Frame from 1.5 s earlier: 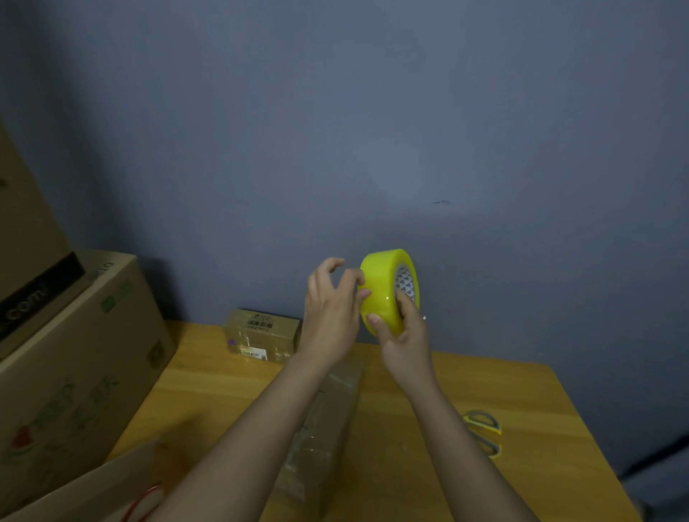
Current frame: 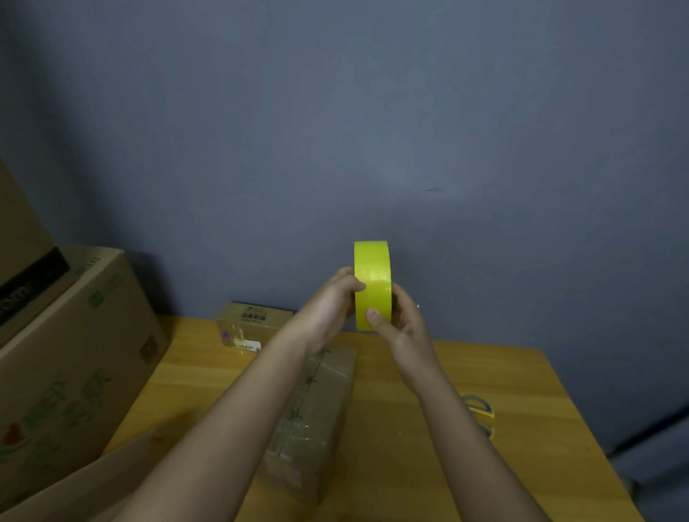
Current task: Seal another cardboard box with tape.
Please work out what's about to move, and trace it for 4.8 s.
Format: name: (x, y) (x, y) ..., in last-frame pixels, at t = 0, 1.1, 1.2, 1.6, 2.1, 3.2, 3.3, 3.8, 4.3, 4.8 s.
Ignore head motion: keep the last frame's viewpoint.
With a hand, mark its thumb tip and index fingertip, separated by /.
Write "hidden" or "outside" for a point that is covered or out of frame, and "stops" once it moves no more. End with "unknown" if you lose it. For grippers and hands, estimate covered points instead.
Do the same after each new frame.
left hand: (360, 286)/(374, 278) (349, 275)/(365, 272) (348, 278)/(367, 273) (346, 269)/(372, 270) (343, 277)/(367, 273) (346, 297)/(362, 278) (348, 272)/(356, 262) (352, 278)/(346, 272) stops
right hand: (367, 314)/(374, 285) (351, 309)/(367, 279) (353, 309)/(369, 278) (351, 311)/(366, 279) (348, 312)/(364, 281) (346, 313)/(361, 282) (349, 314)/(365, 284) (356, 305)/(371, 278) (356, 304)/(371, 282) (359, 299)/(375, 277)

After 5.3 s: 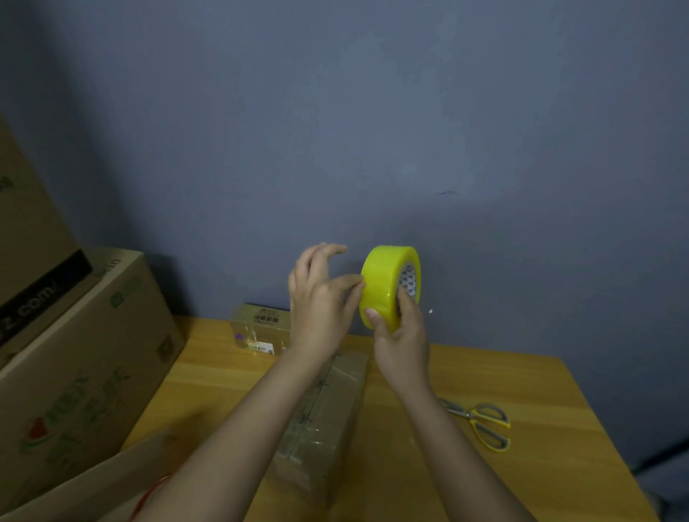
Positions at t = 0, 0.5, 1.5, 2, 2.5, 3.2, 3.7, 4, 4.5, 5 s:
yellow roll of packing tape: (391, 286) (392, 291) (381, 316) (372, 329) (377, 332) (388, 353) (408, 375) (414, 394) (403, 384) (396, 384)
left hand: (360, 284)/(358, 286) (357, 289)/(355, 291) (346, 296)/(346, 298) (346, 299)/(342, 301) (341, 304)/(346, 310) (347, 283)/(351, 289) (315, 281)/(320, 282) (275, 328)/(273, 339) (277, 331)/(278, 333) (274, 338)/(276, 336)
right hand: (369, 306)/(390, 284) (371, 310)/(395, 284) (355, 332)/(378, 308) (346, 345)/(374, 307) (344, 356)/(370, 315) (365, 332)/(381, 352) (395, 330)/(407, 347) (382, 359)/(418, 381) (375, 356)/(406, 373) (369, 356)/(401, 375)

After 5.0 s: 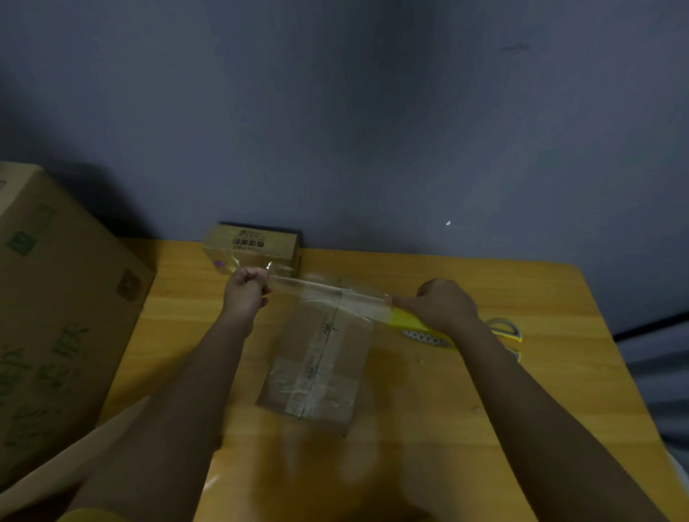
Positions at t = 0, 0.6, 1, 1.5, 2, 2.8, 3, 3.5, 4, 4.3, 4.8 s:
yellow roll of packing tape: (420, 326) (420, 330) (421, 329) (422, 330) (413, 337) (405, 338) (403, 334) (397, 318) (347, 296) (327, 294) (340, 316)
AMORTALS cardboard box: (319, 355) (319, 355) (319, 355) (319, 355) (319, 355) (325, 360) (324, 358) (313, 354) (299, 359) (299, 364) (357, 377)
left hand: (263, 274)/(266, 274) (265, 279)/(267, 280) (268, 282)/(270, 282) (267, 282)/(269, 283) (292, 311)/(304, 309) (319, 283)/(309, 285) (315, 279)/(310, 295) (287, 275)/(299, 298) (309, 300)/(293, 251) (300, 327)/(292, 268) (332, 350)/(310, 301)
right hand: (387, 294)/(426, 315) (387, 299)/(426, 320) (390, 298)/(428, 317) (390, 299)/(429, 317) (385, 307)/(421, 325) (384, 307)/(413, 330) (383, 306)/(406, 323) (376, 289)/(393, 310) (306, 269)/(333, 263) (308, 277)/(326, 284) (312, 306)/(336, 311)

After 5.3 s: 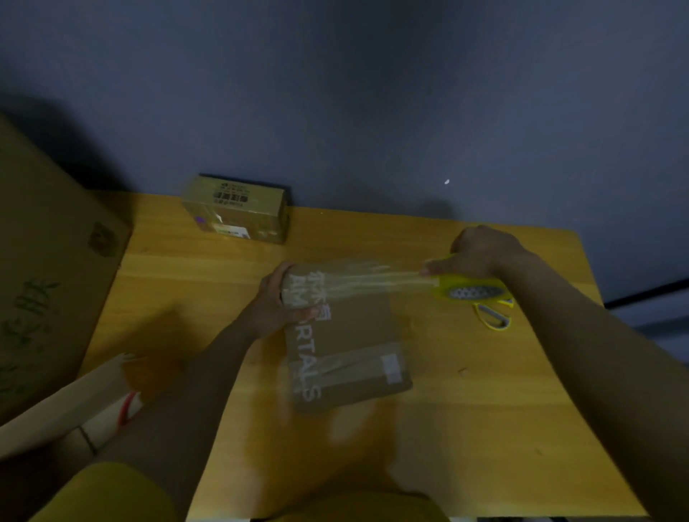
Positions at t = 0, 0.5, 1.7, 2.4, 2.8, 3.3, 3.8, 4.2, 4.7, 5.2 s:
yellow roll of packing tape: (472, 284) (453, 289) (414, 297) (370, 281) (348, 283) (321, 276) (389, 269) (410, 299) (401, 298) (385, 308)
AMORTALS cardboard box: (344, 336) (348, 335) (349, 332) (303, 341) (292, 346) (294, 344) (288, 345) (293, 344) stops
left hand: (319, 311)/(294, 261) (322, 313)/(295, 262) (365, 279)/(309, 257) (277, 278)/(260, 260) (285, 255)/(270, 245) (263, 259)/(277, 265) (266, 262)/(268, 262) (270, 261)/(269, 261) (270, 263)/(267, 261) (271, 263)/(273, 264)
right hand: (417, 268)/(455, 268) (409, 271)/(446, 276) (380, 280)/(414, 284) (316, 261)/(349, 255) (283, 263)/(337, 263) (286, 246)/(323, 258) (332, 247)/(386, 249) (362, 274)/(406, 284) (361, 277)/(399, 279) (349, 283)/(390, 296)

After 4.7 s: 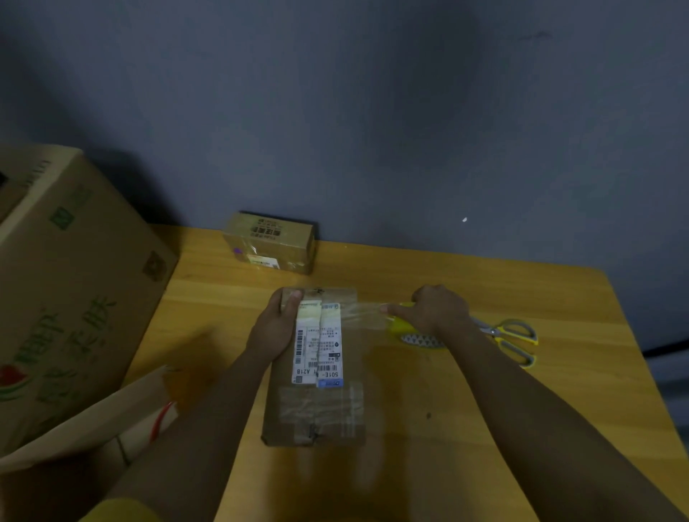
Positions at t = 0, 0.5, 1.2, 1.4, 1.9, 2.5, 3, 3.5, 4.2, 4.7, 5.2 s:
yellow roll of packing tape: (420, 327) (403, 336) (435, 335) (422, 331) (387, 316) (342, 306) (470, 345) (454, 358) (441, 363) (441, 360) (453, 363)
AMORTALS cardboard box: (315, 367) (315, 367) (357, 371) (349, 370) (342, 372) stops
left hand: (298, 289)/(295, 288) (299, 289)/(300, 291) (337, 290)/(351, 297) (321, 295)/(317, 282) (330, 289)/(321, 275) (307, 315)/(312, 292) (312, 309)/(314, 293) (315, 309)/(317, 292) (418, 339)/(403, 308) (359, 336)/(300, 299) (335, 330)/(305, 314)
right hand: (381, 305)/(418, 310) (370, 311)/(408, 326) (403, 315)/(447, 327) (381, 306)/(417, 313) (344, 299)/(363, 282) (326, 290)/(352, 302) (421, 320)/(462, 326) (418, 332)/(460, 347) (413, 333)/(431, 344) (404, 333)/(414, 325) (395, 327)/(395, 318)

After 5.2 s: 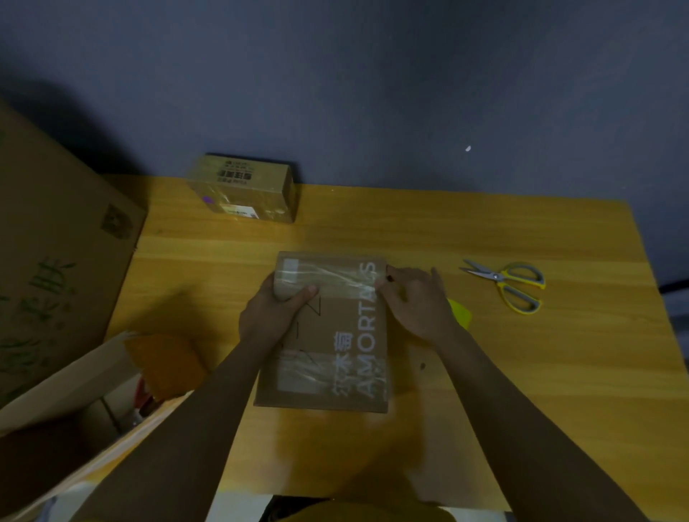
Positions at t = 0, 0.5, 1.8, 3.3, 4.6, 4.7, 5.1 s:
yellow roll of packing tape: (448, 313) (416, 304) (351, 248) (415, 265) (346, 275) (353, 274) (309, 279)
AMORTALS cardboard box: (327, 333) (322, 331) (287, 325) (314, 318) (292, 334) (316, 334) (318, 339)
left hand: (315, 283)/(284, 266) (303, 279)/(292, 285) (314, 291)/(290, 213) (315, 300)/(273, 234) (291, 291)/(244, 239) (293, 293)/(260, 248) (278, 286)/(261, 260)
right hand: (383, 277)/(385, 267) (406, 277)/(423, 297) (348, 215)/(368, 216) (369, 247)/(409, 241) (301, 255)/(344, 252) (313, 260)/(341, 237) (310, 294)/(321, 241)

